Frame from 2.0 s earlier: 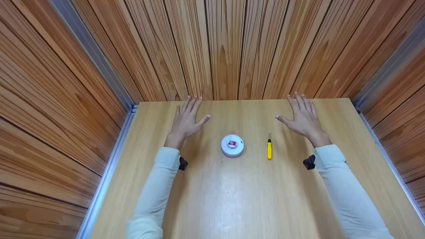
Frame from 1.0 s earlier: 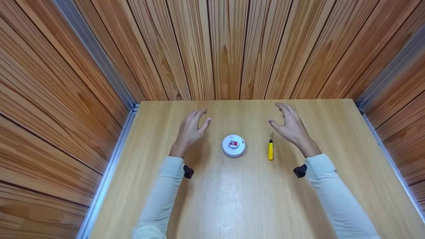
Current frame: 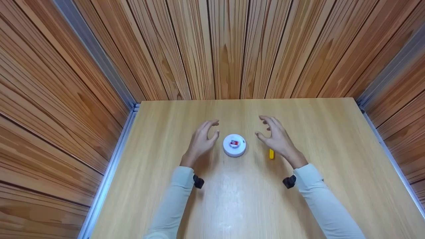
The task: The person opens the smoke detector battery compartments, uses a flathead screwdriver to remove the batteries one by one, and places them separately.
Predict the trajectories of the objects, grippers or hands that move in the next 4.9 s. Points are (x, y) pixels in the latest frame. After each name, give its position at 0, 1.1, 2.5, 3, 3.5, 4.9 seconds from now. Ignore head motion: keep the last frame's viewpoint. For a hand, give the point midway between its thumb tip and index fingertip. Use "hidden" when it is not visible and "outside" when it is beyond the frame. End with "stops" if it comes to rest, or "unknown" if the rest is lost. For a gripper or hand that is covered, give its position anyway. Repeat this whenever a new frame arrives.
left hand: (222, 126) (231, 140) (237, 146) (237, 146) (237, 144) (241, 140)
right hand: (261, 126) (250, 139) (244, 146) (245, 146) (246, 144) (246, 138)

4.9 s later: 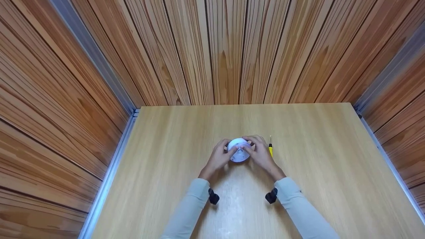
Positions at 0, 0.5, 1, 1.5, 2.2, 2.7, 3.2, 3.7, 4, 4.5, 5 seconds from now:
right hand: (245, 143) (244, 143) (249, 145) (249, 146) (249, 146) (249, 145) (249, 144) (249, 143) (248, 143) (241, 149) (240, 152)

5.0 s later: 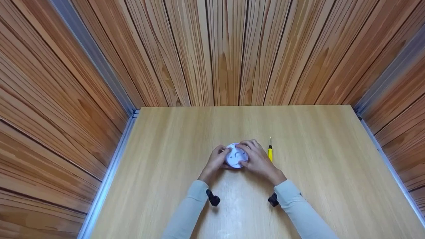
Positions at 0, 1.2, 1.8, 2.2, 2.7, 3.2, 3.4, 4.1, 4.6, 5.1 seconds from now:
white battery cover plate: (237, 155) (239, 156) (241, 153) (244, 151) (251, 147) (262, 142) (266, 141) (280, 140) (289, 141) (297, 143)
right hand: (240, 154) (243, 156) (247, 148) (250, 147) (259, 144) (269, 140) (274, 139) (289, 138) (298, 139) (305, 142)

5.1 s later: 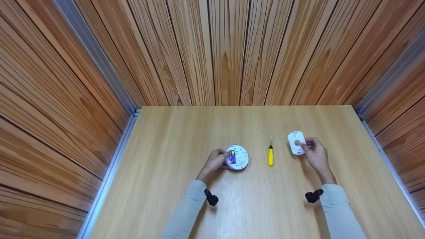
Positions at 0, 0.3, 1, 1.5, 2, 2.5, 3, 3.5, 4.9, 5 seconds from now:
white battery cover plate: (297, 143) (300, 144) (303, 150) stops
yellow-handled flathead screwdriver: (271, 154) (271, 154) (271, 154) (271, 154) (271, 154) (271, 154) (272, 155) (273, 155) (264, 159) (264, 159)
right hand: (306, 142) (309, 144) (312, 150) (313, 153) (311, 149) (288, 147) (276, 152) (275, 155) (258, 160) (258, 160)

